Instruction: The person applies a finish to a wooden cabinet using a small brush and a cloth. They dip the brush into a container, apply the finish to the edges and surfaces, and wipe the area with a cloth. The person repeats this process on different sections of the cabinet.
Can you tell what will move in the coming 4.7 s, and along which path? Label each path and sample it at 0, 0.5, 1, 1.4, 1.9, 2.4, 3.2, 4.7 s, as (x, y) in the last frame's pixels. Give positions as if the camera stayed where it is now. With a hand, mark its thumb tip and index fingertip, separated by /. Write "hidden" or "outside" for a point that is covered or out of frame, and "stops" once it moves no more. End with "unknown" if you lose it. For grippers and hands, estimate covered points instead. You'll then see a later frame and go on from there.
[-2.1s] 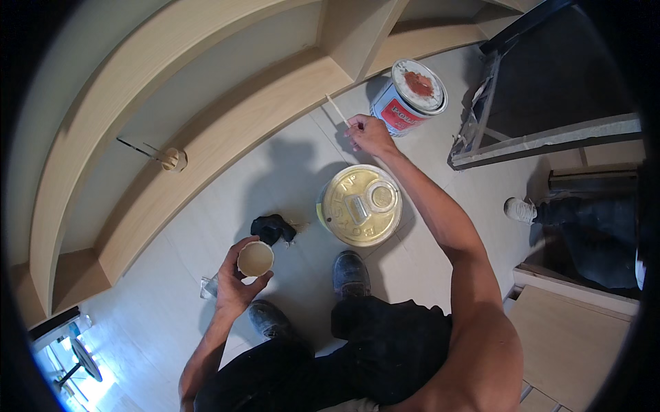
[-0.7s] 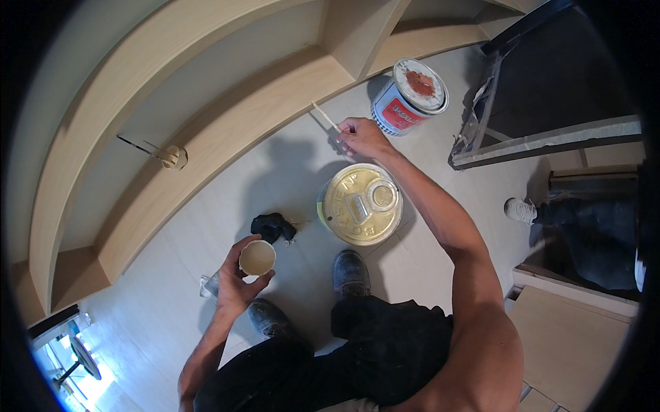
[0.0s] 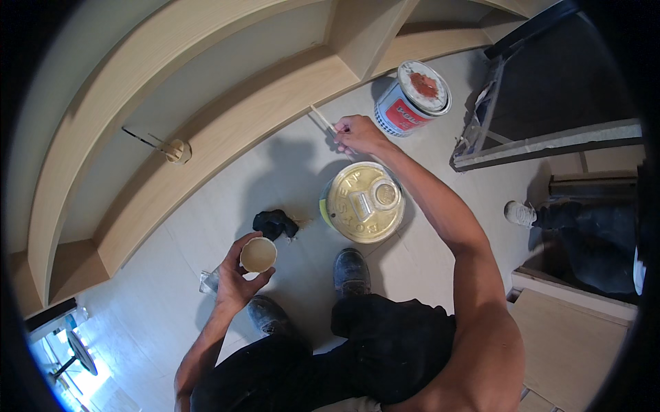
thin paint-coated brush: (326, 121) (324, 120) (327, 121) (324, 120) (327, 118) (345, 114) (321, 127) (190, 240)
right hand: (335, 138)/(335, 135) (335, 138)/(333, 135) (338, 136)/(335, 134) (336, 136)/(333, 135) (341, 133)/(339, 132) (353, 131)/(354, 128) (332, 125)/(321, 106) (221, 252)/(222, 234)

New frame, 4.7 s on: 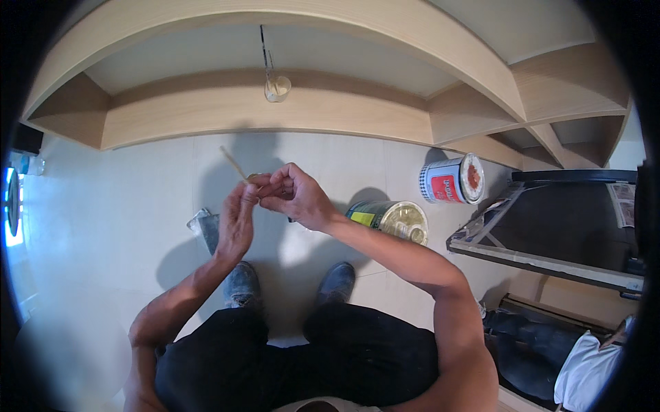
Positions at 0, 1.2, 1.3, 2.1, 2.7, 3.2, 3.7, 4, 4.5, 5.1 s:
thin paint-coated brush: (240, 171) (272, 168) (272, 169) (293, 171) (314, 179) (343, 171) (352, 171) (359, 164) (355, 165) (324, 166)
black cloth: hidden (317, 213) (317, 213) (320, 211) (314, 208) (337, 201) (348, 190) (345, 187) (345, 193) (336, 200)
left hand: (248, 186)/(263, 176) (274, 197)/(283, 195) (272, 199)/(281, 199) (290, 205)/(291, 208) (303, 213)/(304, 212) (325, 209)/(323, 222) (330, 214)/(330, 219) (332, 223)/(325, 224) (334, 217)/(336, 232) (300, 224)/(318, 223)
right hand: (263, 202)/(271, 186) (331, 184)/(314, 188) (333, 187)/(313, 190) (338, 183)/(322, 190) (318, 196)/(301, 196) (343, 188)/(323, 186) (357, 177)/(343, 173) (344, 179)/(340, 175) (350, 176)/(339, 183) (347, 163)/(329, 185)

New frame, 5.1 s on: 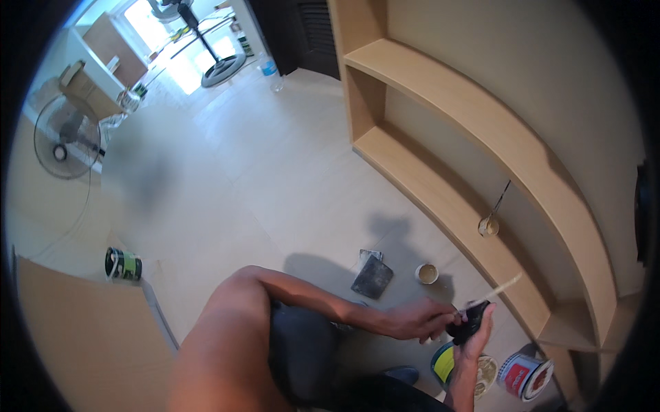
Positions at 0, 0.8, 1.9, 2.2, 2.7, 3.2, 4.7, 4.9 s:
thin paint-coated brush: (488, 296) (364, 167) (343, 151) (347, 156) (347, 155) (347, 156) (330, 164) (335, 170)
black cloth: (467, 322) (368, 66) (343, 63) (342, 67) (342, 70) (343, 66) (349, 169) (353, 234)
left hand: (450, 316)/(454, 325) (339, 217)/(359, 221) (321, 205)/(340, 208) (326, 205)/(344, 208) (326, 201)/(345, 206) (329, 204)/(346, 208) (322, 200)/(338, 205) (332, 206)/(345, 211)
right hand: (493, 305)/(473, 310) (412, 79)/(392, 68) (388, 68)/(375, 63) (384, 76)/(373, 67) (383, 78)/(373, 69) (390, 73)/(374, 65) (364, 176)/(367, 169) (344, 221)/(350, 212)

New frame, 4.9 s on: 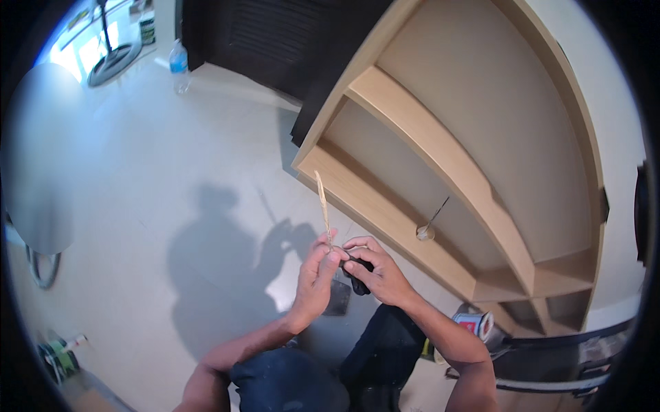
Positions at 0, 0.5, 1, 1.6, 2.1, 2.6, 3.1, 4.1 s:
thin paint-coated brush: (325, 213) (387, 248) (418, 278) (444, 303) (468, 312) (503, 257) (416, 202) (321, 87)
black cloth: (359, 276) (394, 291) (364, 331) (379, 334) (439, 337) (473, 327) hidden hidden
dark sandpaper sheet: (337, 298) (337, 298) (337, 298) (337, 298) (337, 298) (325, 298) (369, 271) (342, 131)
left hand: (334, 254)/(345, 255) (382, 286)/(383, 293) (382, 325)/(380, 327) (398, 337)/(396, 331) (456, 329)/(456, 319) (489, 277)/(473, 278) (398, 242)/(376, 222) (333, 117)/(315, 127)
right hand: (346, 266)/(344, 254) (414, 284)/(410, 279) (399, 331)/(388, 326) (437, 326)/(428, 323) (457, 333)/(459, 331) (322, 305)/(334, 278) (369, 277)/(370, 271) (363, 132)/(370, 125)

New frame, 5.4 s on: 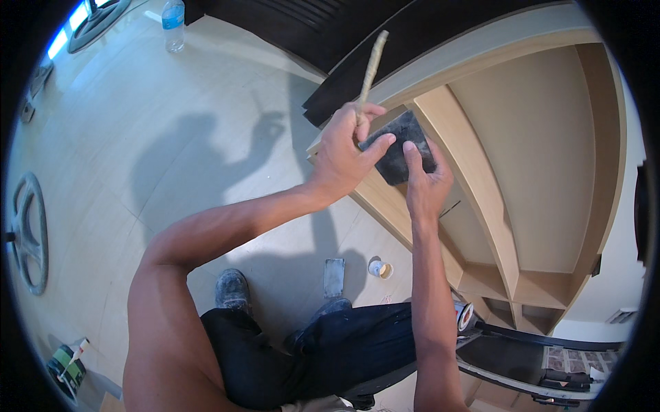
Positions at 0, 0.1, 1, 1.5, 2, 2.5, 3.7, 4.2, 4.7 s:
left hand: (389, 139)/(362, 138) (393, 147)/(364, 137) (404, 138)/(381, 135) stops
right hand: (411, 143)/(412, 136) (413, 150)/(418, 140) (392, 166)/(416, 127) (392, 163)/(415, 125) stops

